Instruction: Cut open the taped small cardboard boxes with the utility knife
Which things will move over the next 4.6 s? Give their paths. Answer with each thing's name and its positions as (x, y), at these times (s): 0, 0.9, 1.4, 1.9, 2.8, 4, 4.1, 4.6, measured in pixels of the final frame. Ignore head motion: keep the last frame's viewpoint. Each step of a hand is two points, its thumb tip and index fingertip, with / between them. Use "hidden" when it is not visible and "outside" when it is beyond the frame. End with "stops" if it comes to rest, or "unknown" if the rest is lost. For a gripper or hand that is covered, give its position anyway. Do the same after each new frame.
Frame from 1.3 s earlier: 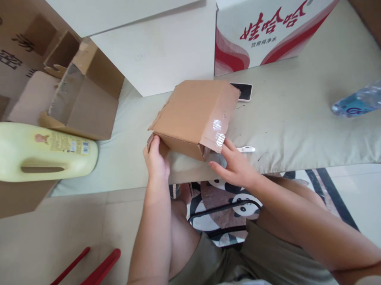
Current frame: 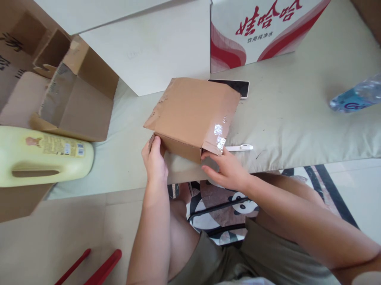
small brown cardboard box with clear tape: (193, 117) (194, 118) (183, 116) (188, 115) (189, 118) (198, 120) (198, 119) (193, 118)
left hand: (159, 135)/(160, 131) (157, 136)/(157, 131) (144, 137)/(146, 134) (150, 136)/(150, 134) (150, 135)/(152, 134) (160, 137)/(160, 133) (160, 137)/(160, 133) (155, 137)/(157, 133)
right hand: (205, 166)/(200, 162) (208, 160)/(202, 153) (207, 160)/(205, 134) (209, 153)/(207, 141) (213, 149)/(215, 152) (213, 155)/(212, 158) (213, 156)/(212, 159) (212, 153)/(212, 148)

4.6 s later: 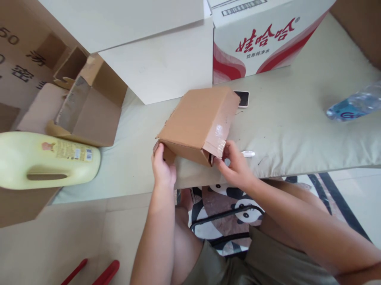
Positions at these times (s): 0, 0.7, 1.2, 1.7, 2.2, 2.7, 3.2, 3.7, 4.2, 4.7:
left hand: (162, 142)/(163, 139) (164, 141)/(164, 139) (167, 141)/(167, 138) (169, 142)/(168, 138) (169, 142)/(170, 138) (169, 142)/(169, 138) (171, 144)/(172, 140) stops
right hand: (216, 158)/(216, 154) (222, 151)/(216, 135) (218, 156)/(209, 144) (217, 154)/(207, 151) (217, 155)/(208, 152) (217, 156)/(208, 153) (214, 159)/(205, 152) (214, 161)/(204, 155) (214, 160)/(205, 151) (214, 160)/(204, 151)

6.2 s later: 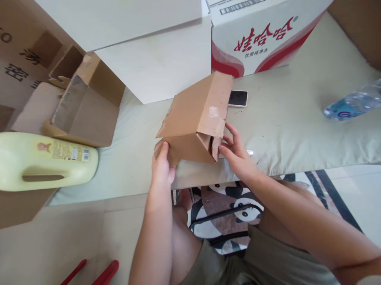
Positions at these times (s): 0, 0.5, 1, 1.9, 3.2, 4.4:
small brown cardboard box with clear tape: (195, 119) (198, 122) (193, 119) (195, 109) (201, 118) (171, 147)
left hand: (166, 140)/(166, 140) (168, 140)/(169, 137) (158, 140)/(158, 139) (167, 143)/(164, 139) (148, 146)/(147, 136) (166, 148)/(168, 140)
right hand: (220, 145)/(225, 121) (217, 157)/(217, 130) (227, 152)/(222, 129) (231, 148)/(225, 133) (225, 141)/(225, 136) (216, 168)/(201, 168)

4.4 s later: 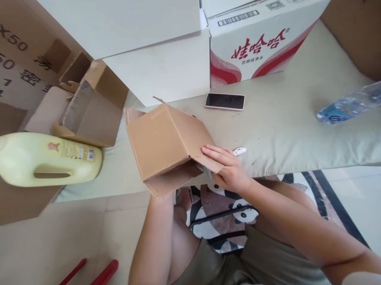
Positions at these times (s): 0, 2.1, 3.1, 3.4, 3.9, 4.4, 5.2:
small brown cardboard box with clear tape: (171, 147) (192, 145) (181, 196) (196, 169) (193, 176) outside hidden
left hand: (166, 149)/(169, 141) (176, 183)/(157, 160) (149, 178)/(150, 163) (159, 173)/(150, 164) (147, 163)/(145, 163) (161, 159)/(164, 161) (153, 155)/(157, 160)
right hand: (212, 167)/(198, 167) (212, 167)/(209, 153) (248, 254)/(196, 207) (254, 154)/(209, 162) (232, 174)/(234, 179) unknown

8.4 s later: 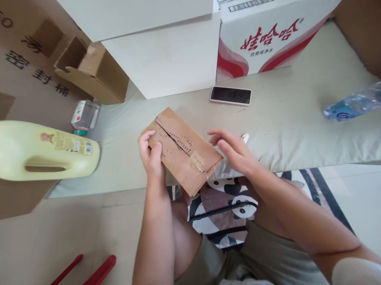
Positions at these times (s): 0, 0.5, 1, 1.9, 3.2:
small brown cardboard box with printed tear strip: (182, 151) (183, 149) (188, 134) (188, 133) (184, 133)
white utility knife: (245, 139) (230, 139) (256, 113) (245, 141) (236, 145)
right hand: (213, 140)/(205, 136) (226, 145)/(224, 141) (255, 113)/(247, 103) (216, 140)/(220, 138) (214, 143)/(207, 143)

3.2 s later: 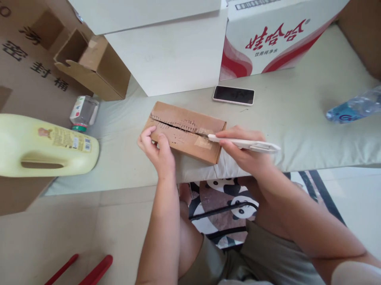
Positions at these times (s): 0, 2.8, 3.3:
small brown cardboard box with printed tear strip: (185, 132) (191, 128) (194, 141)
left hand: (159, 136)/(155, 129) (151, 137)/(162, 136) unknown
right hand: (219, 141)/(212, 142) (235, 123)/(231, 136) (241, 126)/(237, 130)

